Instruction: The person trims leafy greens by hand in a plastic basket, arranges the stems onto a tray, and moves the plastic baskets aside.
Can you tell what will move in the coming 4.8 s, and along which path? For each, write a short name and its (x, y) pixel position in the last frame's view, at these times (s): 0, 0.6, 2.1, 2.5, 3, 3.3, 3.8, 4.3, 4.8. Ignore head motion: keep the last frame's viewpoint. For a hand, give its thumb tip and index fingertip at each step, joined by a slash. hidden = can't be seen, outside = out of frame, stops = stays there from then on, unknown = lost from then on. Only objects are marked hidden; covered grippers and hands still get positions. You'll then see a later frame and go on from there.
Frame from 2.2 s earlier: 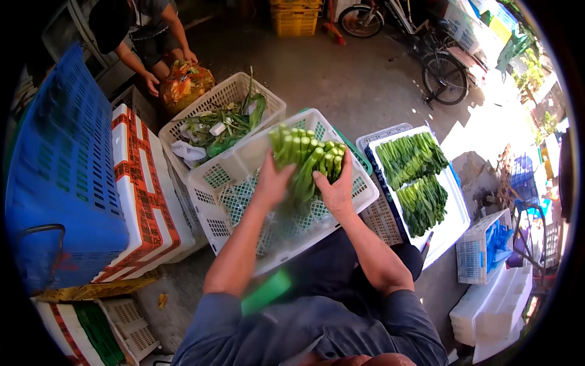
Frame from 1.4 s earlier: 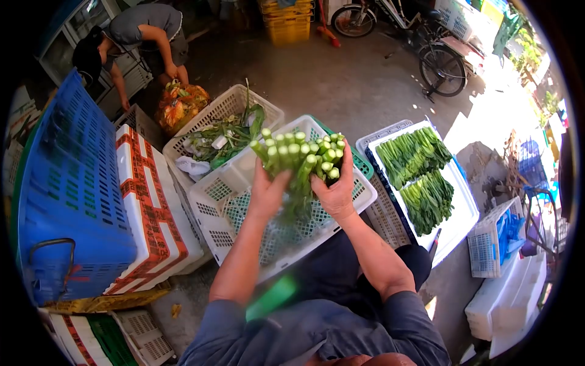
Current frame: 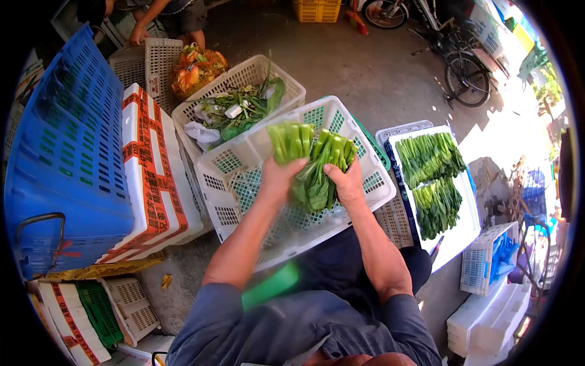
bunch of leafy greens: (313, 163) (308, 164) (263, 162) (284, 170) (361, 168) (420, 185) (453, 216) (486, 196) (464, 188)
left hand: (305, 159)/(299, 143) (289, 161)/(294, 148) (254, 160)/(272, 147) (280, 169)/(290, 153) (373, 170)/(366, 148) (421, 184)/(415, 162) (457, 223)/(451, 202) (348, 146)/(344, 143) (321, 162)/(315, 163)
right hand: (325, 167)/(334, 141) (328, 164)/(339, 142) (325, 166)/(342, 145) (323, 176)/(335, 147) (357, 194)/(377, 156) (404, 209)/(426, 173) (439, 224)/(444, 207) (480, 204)/(487, 196) (461, 198)/(465, 185)

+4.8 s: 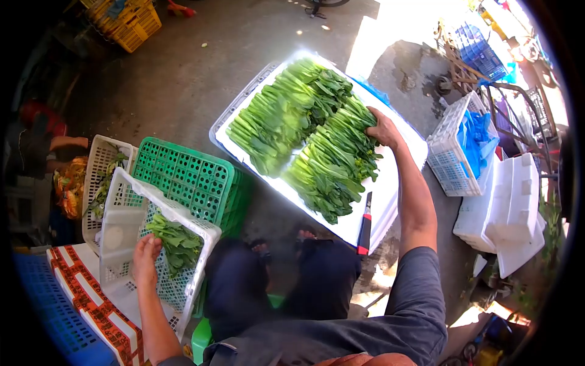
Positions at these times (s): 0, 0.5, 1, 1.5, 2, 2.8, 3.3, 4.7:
bunch of leafy greens: (176, 242) (176, 242) (176, 242) (179, 236) (174, 245) (174, 250) (165, 255) (142, 275)
left hand: (150, 238)/(153, 236) (152, 239)/(150, 233) (138, 233)/(137, 231) (161, 230)/(169, 231) (157, 234)/(163, 236) (159, 237)/(161, 231) (151, 244)/(154, 235) (141, 272)/(122, 240)
right hand: (367, 131)/(367, 107) (362, 136)/(375, 115) (366, 197)/(376, 178) (151, 250)/(147, 231) (165, 233)/(172, 214) (165, 241)/(165, 227) (157, 242)/(156, 230) (139, 263)/(129, 231)

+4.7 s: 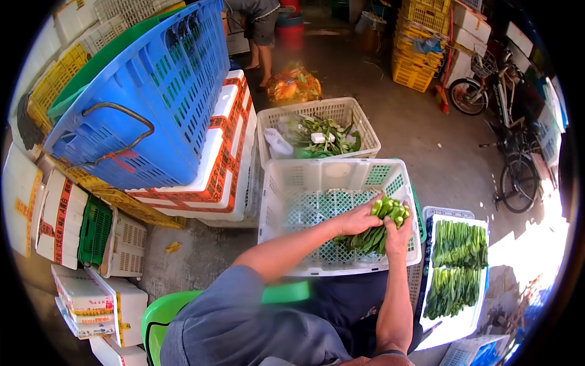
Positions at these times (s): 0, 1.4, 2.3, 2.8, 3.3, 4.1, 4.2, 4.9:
bunch of leafy greens: (379, 224) (390, 225) (369, 216) stops
left hand: (380, 222)/(384, 193) (391, 215)/(400, 202) (366, 206)/(371, 201) (363, 203)/(370, 205) (375, 207)/(380, 195) (370, 201)/(375, 193) (368, 201)/(375, 193) (372, 208)/(374, 193)
right hand: (387, 218)/(405, 201) (400, 208)/(395, 200) (384, 197)/(382, 190) (396, 195)/(394, 191) (375, 194)/(392, 188) (380, 196)/(382, 189) (383, 198)/(383, 188) (379, 204)/(392, 189)

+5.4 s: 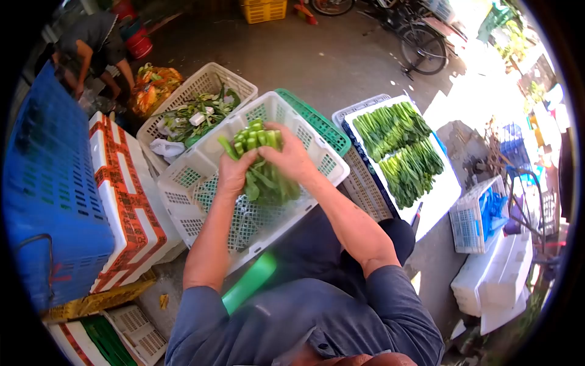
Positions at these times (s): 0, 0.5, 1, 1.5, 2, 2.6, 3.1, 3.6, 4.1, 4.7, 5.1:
bunch of leafy greens: (261, 163) (265, 169) (264, 170) (319, 154) (297, 165) (283, 176) (283, 178) (285, 178) (283, 181) (285, 178) (280, 180)
small bunch of leafy greens: hidden hidden hidden (254, 180) (233, 184) stops
left hand: (255, 150)/(252, 137) (263, 161)/(259, 142) (251, 157)/(246, 143) (252, 165)/(241, 157) (264, 147)/(259, 139) (268, 144)/(273, 140) (273, 153)/(273, 144) (272, 153)/(270, 145) (271, 152)/(271, 146) (277, 157)/(278, 148) (290, 165)/(285, 148)
right hand: (261, 149)/(267, 125) (266, 152)/(266, 136) (271, 154)/(273, 137) (326, 126)/(333, 111) (294, 149)/(301, 128) (277, 163)/(284, 145) (281, 161)/(285, 141) (281, 165)/(281, 141) (278, 167)/(281, 147) (279, 169)/(282, 139) (275, 172)/(282, 132)

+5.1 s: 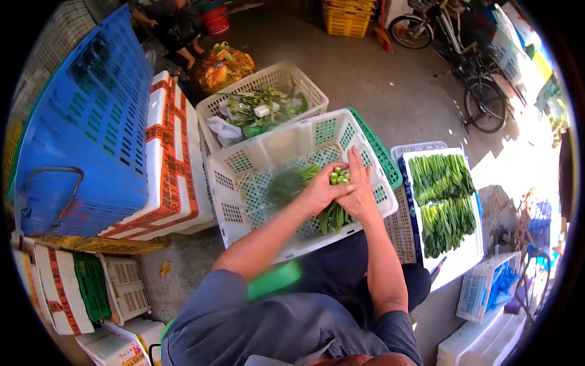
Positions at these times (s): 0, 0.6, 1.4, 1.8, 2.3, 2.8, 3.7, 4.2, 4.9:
bunch of leafy greens: (336, 197) (324, 177) (323, 169) (430, 158) (433, 183) (433, 181) hidden hidden hidden
small bunch of leafy greens: (292, 183) (292, 183) (292, 183) (292, 183) (292, 183) (292, 183) (330, 186) (319, 191) (325, 183)
left hand: (352, 186)/(350, 169) (324, 156)/(321, 149) (325, 155)/(324, 150) (318, 163)/(317, 158) (305, 165)/(304, 162) (306, 162)/(305, 159) (330, 171)/(325, 162) (323, 171)/(317, 163) (343, 178)/(341, 175)
right hand: (334, 188)/(352, 152) (318, 199)/(337, 164) (327, 193)/(340, 159) (427, 172)/(441, 151) (431, 185)/(443, 167) (434, 180)/(448, 169) (428, 180)/(438, 170) (435, 208)/(446, 196) (424, 228)/(436, 218)

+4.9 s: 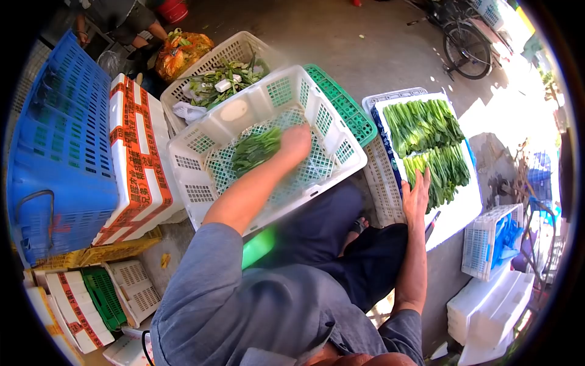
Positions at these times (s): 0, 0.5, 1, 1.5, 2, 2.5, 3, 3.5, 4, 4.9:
small bunch of leafy greens: (288, 146) (299, 144) (312, 121) (313, 122) (307, 124) (338, 115) (464, 170) (460, 165) stops
small bunch of leafy greens: (253, 151) (253, 151) (253, 151) (253, 151) (253, 151) (253, 151) (253, 151) (253, 151) (253, 151) (266, 145)
left hand: (307, 137)/(306, 134) (307, 126)/(307, 110) (325, 108)/(318, 91) (311, 107)/(316, 105) (312, 114)/(312, 108) (335, 90)/(341, 92) (301, 97)/(306, 97) (258, 130)/(258, 132) (258, 127)/(253, 121) (270, 154)/(263, 133)
right hand: (406, 182)/(419, 170) (403, 173)/(412, 162) (315, 131)/(324, 119) (316, 130)/(320, 119) (312, 131)/(314, 120) (348, 144)/(366, 114) (463, 184)/(473, 170) (447, 175)/(456, 164) (470, 194)/(472, 191) (447, 227)/(452, 221)

